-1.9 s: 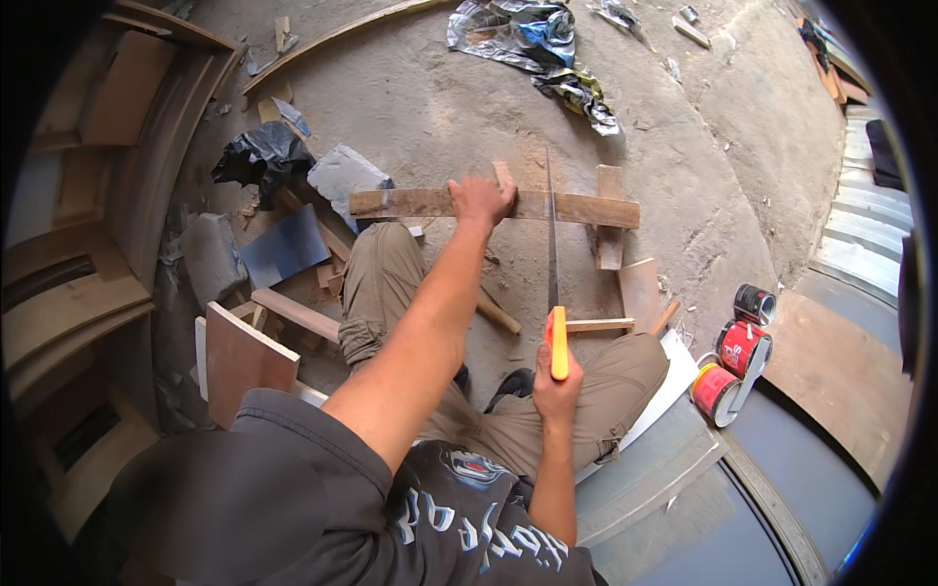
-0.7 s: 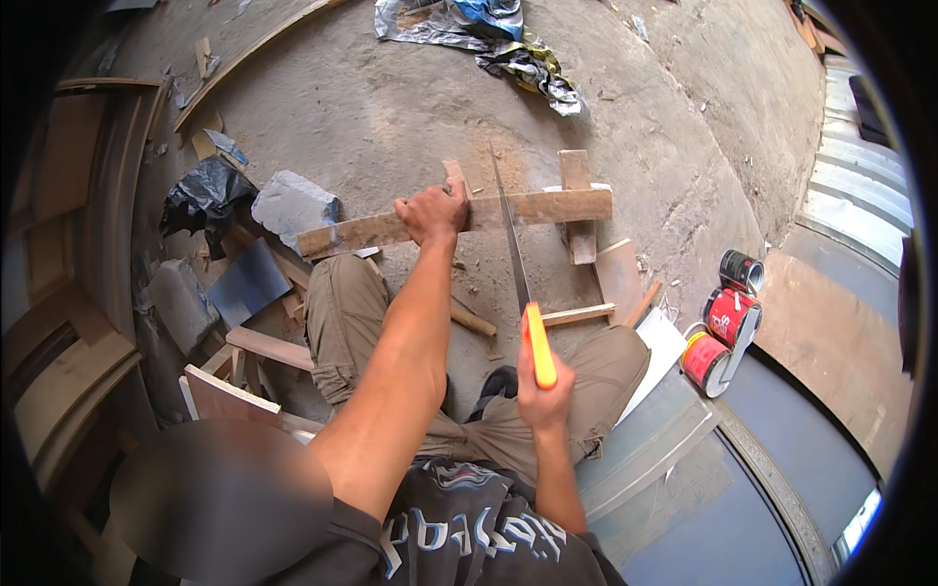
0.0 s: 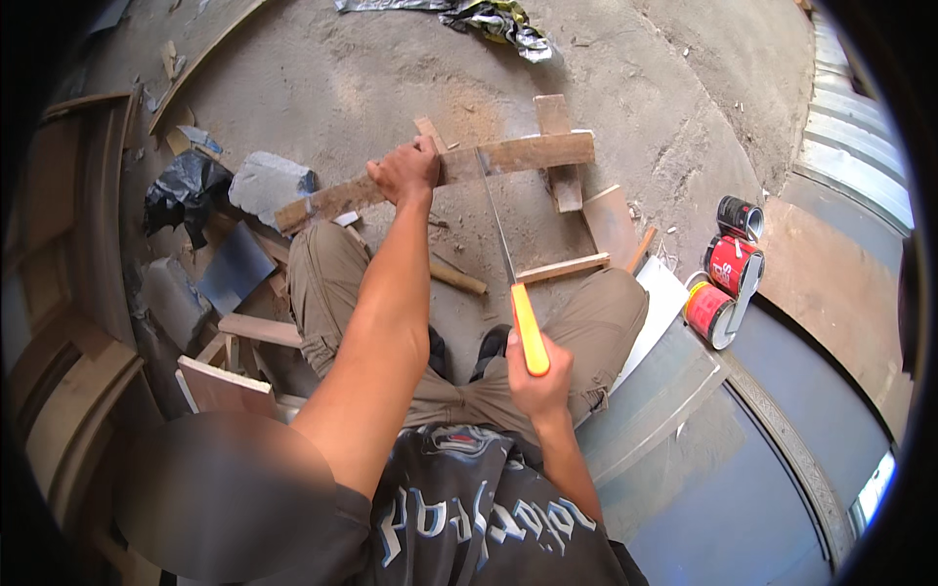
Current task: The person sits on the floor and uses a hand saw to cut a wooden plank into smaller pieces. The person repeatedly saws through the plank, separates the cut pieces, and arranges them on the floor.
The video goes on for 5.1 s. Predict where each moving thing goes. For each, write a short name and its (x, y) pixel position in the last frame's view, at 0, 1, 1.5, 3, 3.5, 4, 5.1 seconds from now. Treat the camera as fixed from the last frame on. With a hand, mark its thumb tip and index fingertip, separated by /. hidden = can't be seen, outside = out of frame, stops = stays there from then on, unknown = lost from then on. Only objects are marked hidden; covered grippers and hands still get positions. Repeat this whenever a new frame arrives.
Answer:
hand saw with orange handle: (509, 267) (499, 207) (503, 257) (499, 197) (499, 245) (503, 256) (497, 221)
right hand: (514, 322)/(515, 335) (502, 263)/(512, 279) (508, 323)/(511, 323) (497, 260)/(501, 268) (505, 309)/(507, 316) (515, 325)/(515, 336) (500, 275)/(505, 287)

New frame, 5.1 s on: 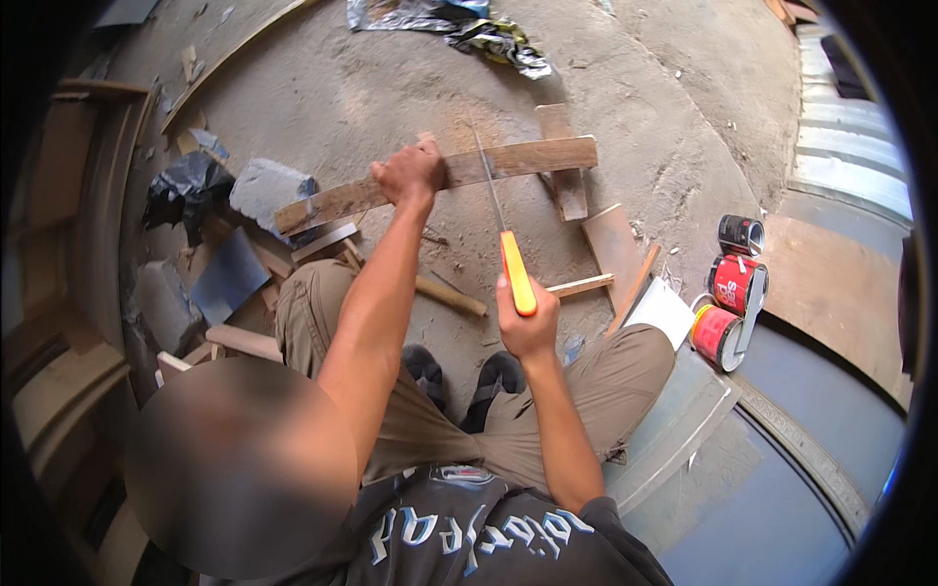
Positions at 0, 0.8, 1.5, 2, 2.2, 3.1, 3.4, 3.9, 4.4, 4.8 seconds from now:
hand saw with orange handle: (500, 223) (490, 217) (486, 218) (497, 224) (504, 257) (520, 213) (531, 221) (522, 234) (527, 240) (456, 246)
long wooden plank: (437, 173) (435, 167) (436, 176) (435, 186) (432, 185) (432, 176) (431, 170) (417, 157) (425, 150) (428, 151)
left hand: (423, 144)/(416, 165) (430, 146)/(417, 162) (440, 151)/(425, 169) (439, 159)/(431, 178) (438, 159)/(431, 177) (446, 152)/(440, 167) (443, 146)/(437, 159) (438, 174)/(421, 141) (417, 182)/(406, 144) (325, 288)/(317, 264)
right hand: (503, 279)/(508, 294) (480, 297)/(491, 314) (482, 295)/(490, 304) (501, 280)/(511, 306) (512, 329)/(518, 349) (550, 229)/(548, 249) (532, 220)/(549, 242) (541, 269)/(543, 273) (500, 321)/(526, 308) (528, 295)/(533, 291)

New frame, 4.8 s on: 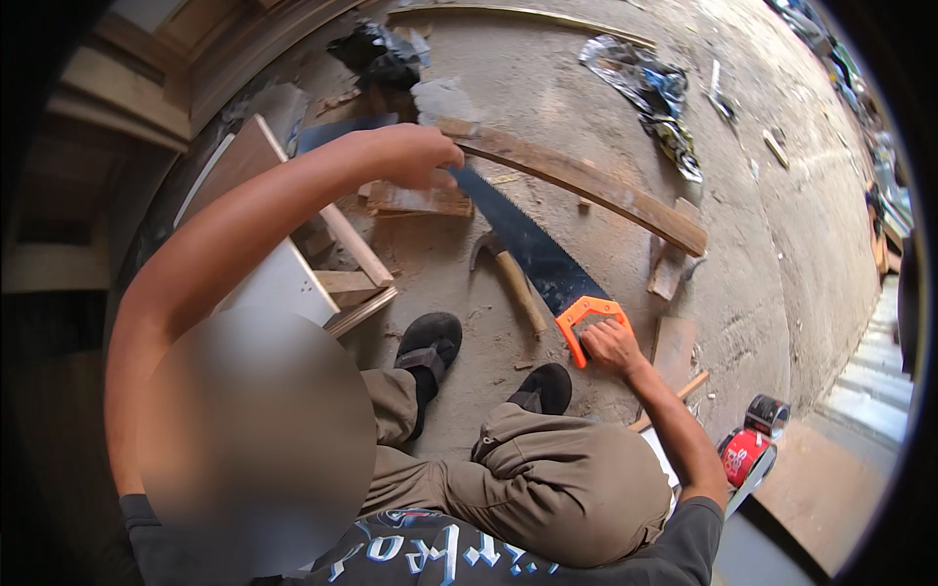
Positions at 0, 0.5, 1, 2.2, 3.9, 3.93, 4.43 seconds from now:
large rectangular concrete block: (278, 110) (278, 110) (278, 110) (253, 139) (730, 337) (731, 336) (737, 319)
small angular concrete chunk: (692, 264) (692, 264) (692, 264) (692, 264) (692, 264) (692, 264) (685, 246)
left hand: (448, 185)/(452, 168) (236, 135)/(227, 125) (233, 144)/(230, 147) (234, 144)/(228, 144) (638, 202)/(648, 169) (636, 199)/(647, 165) (624, 195)/(638, 159)
right hand: (583, 344)/(589, 342) (439, 220)/(448, 204) (290, 115)/(325, 99) (275, 115)/(295, 117) (733, 378)/(729, 390) (737, 372)/(740, 387) (654, 254)/(693, 231)

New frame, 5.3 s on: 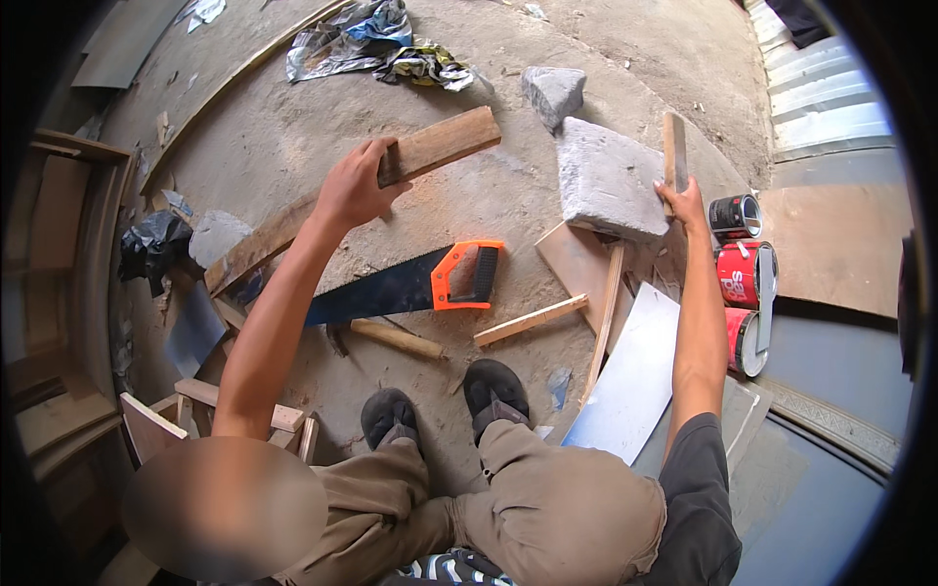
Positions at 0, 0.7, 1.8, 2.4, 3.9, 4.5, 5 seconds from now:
hand saw with orange handle: (406, 287) (406, 287) (406, 287) (398, 291) (516, 242) (415, 168) (425, 215)
long wooden plank: (349, 190) (351, 218) (341, 190) (343, 188) (352, 197) stops
short flat wood piece: (674, 164) (590, 215) (509, 178) (500, 170) stops
left hand: (404, 187)/(392, 143) (423, 215)/(418, 169) (439, 198)/(397, 119) (397, 197)/(364, 149) (291, 160)/(290, 165) (370, 164)/(351, 199) (358, 167)/(356, 195)
right hand: (653, 185)/(671, 173) (559, 221)/(583, 219) (494, 218)/(543, 175) (432, 324)/(437, 292) (579, 296)/(578, 285) (445, 162)/(451, 129) (448, 297)/(465, 250)

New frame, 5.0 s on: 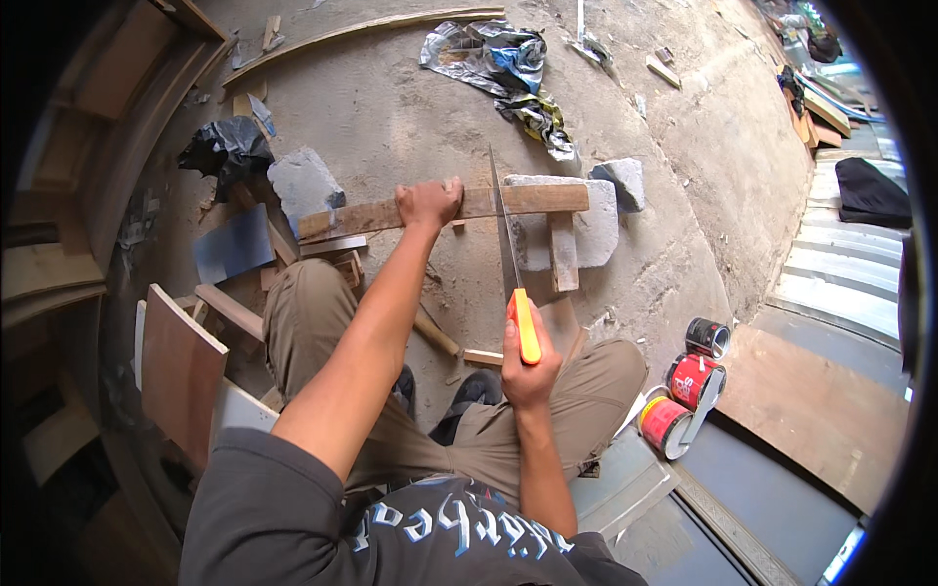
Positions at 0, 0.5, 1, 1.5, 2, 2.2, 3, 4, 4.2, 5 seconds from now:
hand saw with orange handle: (511, 267) (512, 273) (511, 256) (509, 235) (510, 287) (510, 240) (505, 242) (510, 289) (506, 225) (513, 273)
right hand: (509, 332)/(531, 306) (508, 332)/(525, 309) (519, 327)/(530, 298) (513, 297)/(524, 274) (513, 342)/(524, 314) (517, 301)/(526, 277) (510, 296)/(521, 274) (502, 350)/(505, 367) (501, 280)/(505, 305) (506, 328)/(507, 339)

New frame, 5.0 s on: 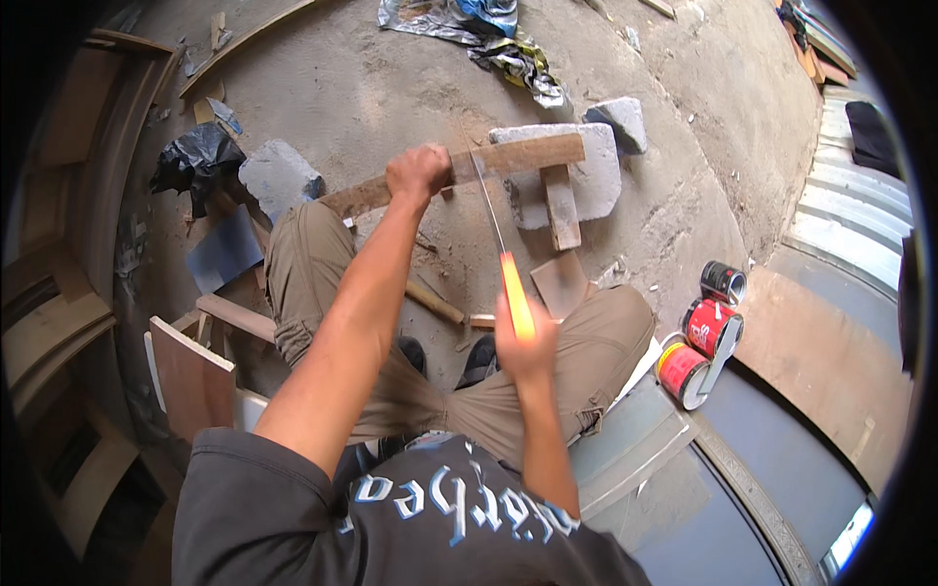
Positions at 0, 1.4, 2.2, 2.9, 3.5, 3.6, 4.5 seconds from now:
hand saw with orange handle: (501, 246) (490, 199) (491, 212) (495, 235) (491, 217) (509, 278) (508, 277)
right hand: (501, 303)/(504, 313) (488, 257)/(494, 272) (491, 275)/(496, 290) (501, 305)/(506, 317) (501, 292)/(507, 306) (510, 335)/(514, 346) (505, 329)/(506, 332)

